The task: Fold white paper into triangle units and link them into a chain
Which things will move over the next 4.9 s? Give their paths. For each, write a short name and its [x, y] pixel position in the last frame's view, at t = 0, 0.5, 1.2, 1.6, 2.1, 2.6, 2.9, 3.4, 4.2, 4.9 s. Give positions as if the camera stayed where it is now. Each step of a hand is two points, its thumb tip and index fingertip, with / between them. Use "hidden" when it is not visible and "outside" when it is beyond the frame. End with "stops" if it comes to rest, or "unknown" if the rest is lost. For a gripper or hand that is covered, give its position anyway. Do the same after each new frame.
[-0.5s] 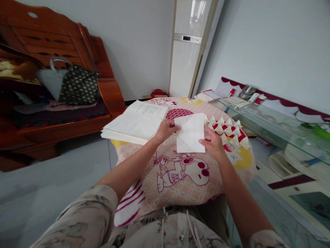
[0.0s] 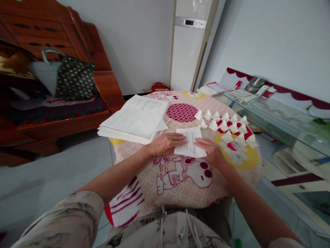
left hand: [176, 147]/[187, 144] [180, 141]/[176, 146] [179, 137]/[176, 140] [178, 136]/[175, 140] [178, 135]/[176, 140] [178, 135]/[176, 139] [178, 135]/[176, 139] [178, 135]/[176, 138] [183, 141]/[189, 142] [182, 144]/[190, 143]
right hand: [200, 150]/[193, 145] [199, 147]/[199, 150] [198, 138]/[200, 143] [199, 138]/[201, 141] [199, 138]/[201, 141] [199, 138]/[201, 141] [199, 138]/[201, 141] [199, 138]/[201, 141] [199, 138]/[201, 140] [192, 143]/[190, 145]

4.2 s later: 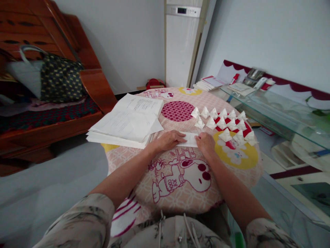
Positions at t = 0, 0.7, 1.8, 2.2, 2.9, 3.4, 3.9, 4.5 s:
small white paper square: [188, 139] [187, 137] [187, 138] [187, 139] [186, 140] [182, 129] [180, 134] [182, 134]
left hand: [180, 141]/[187, 142] [179, 144]/[187, 143] [181, 144]/[187, 140] [178, 145]/[186, 138] [181, 137]/[184, 131] [176, 127]/[175, 127] [180, 127]/[178, 123] [180, 139]/[178, 142]
right hand: [196, 137]/[199, 139] [190, 143]/[187, 145] [189, 144]/[191, 145] [188, 145]/[189, 146] [194, 139]/[193, 137] [195, 133]/[192, 132] [190, 140]/[182, 141] [190, 139]/[187, 136]

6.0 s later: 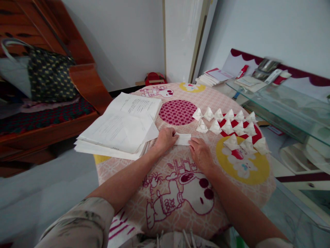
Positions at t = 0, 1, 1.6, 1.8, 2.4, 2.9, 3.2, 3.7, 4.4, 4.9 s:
left hand: [176, 135]/[174, 137] [176, 135]/[175, 136] [176, 135]/[174, 136] [176, 135]/[174, 137] [178, 142]/[185, 142] [178, 148]/[189, 146] [181, 149]/[192, 148] [179, 149]/[184, 149] [169, 136]/[175, 137] [179, 142]/[183, 127]
right hand: [191, 146]/[187, 147] [190, 145]/[187, 147] [190, 145]/[186, 146] [190, 145]/[186, 147] [189, 145]/[187, 146] [198, 143]/[188, 142] [196, 143]/[188, 143] [189, 144]/[187, 145] [194, 142]/[190, 137] [197, 141]/[193, 133]

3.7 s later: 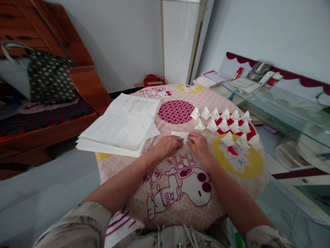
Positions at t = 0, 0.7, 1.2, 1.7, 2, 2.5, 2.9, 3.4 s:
small white paper square: [181, 136] [180, 137] [181, 137] [182, 138] [185, 140] [184, 142] [185, 143] [186, 145]
left hand: [177, 147]/[183, 147] [168, 135]/[173, 135] [177, 140]/[181, 126] [177, 141]/[182, 129] [176, 140]/[180, 143] [173, 143]/[178, 144] [175, 148]/[179, 151] [174, 151]/[181, 153]
right hand: [187, 142]/[185, 143] [192, 140]/[188, 135] [195, 139]/[190, 131] [191, 141]/[188, 135] [193, 138]/[192, 128] [192, 142]/[191, 130] [192, 145]/[192, 133] [193, 151]/[192, 147]

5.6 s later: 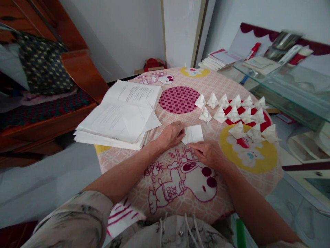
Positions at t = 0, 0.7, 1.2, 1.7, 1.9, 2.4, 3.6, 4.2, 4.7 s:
left hand: [182, 134]/[183, 136] [182, 133]/[182, 134] [182, 132]/[182, 134] [182, 133]/[183, 132] [184, 137]/[187, 125] [176, 135]/[183, 121] [180, 136]/[186, 137] [180, 145]/[188, 146] [180, 146]/[189, 148]

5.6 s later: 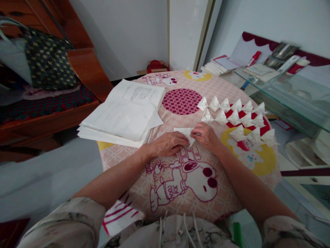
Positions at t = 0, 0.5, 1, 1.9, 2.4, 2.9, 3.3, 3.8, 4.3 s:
left hand: [181, 147]/[191, 148] [182, 149]/[192, 149] [182, 149]/[191, 149] [182, 149]/[192, 149] [183, 149]/[192, 149] [184, 150]/[192, 151] [184, 150]/[192, 151] [185, 151]/[191, 150] [186, 152]/[192, 148]
right hand: [191, 134]/[191, 138] [192, 134]/[192, 138] [192, 133]/[192, 137] [198, 135]/[197, 137] [194, 140]/[194, 139] [194, 141]/[193, 140] [197, 137]/[197, 136] [205, 128]/[202, 129] [195, 131]/[189, 127]

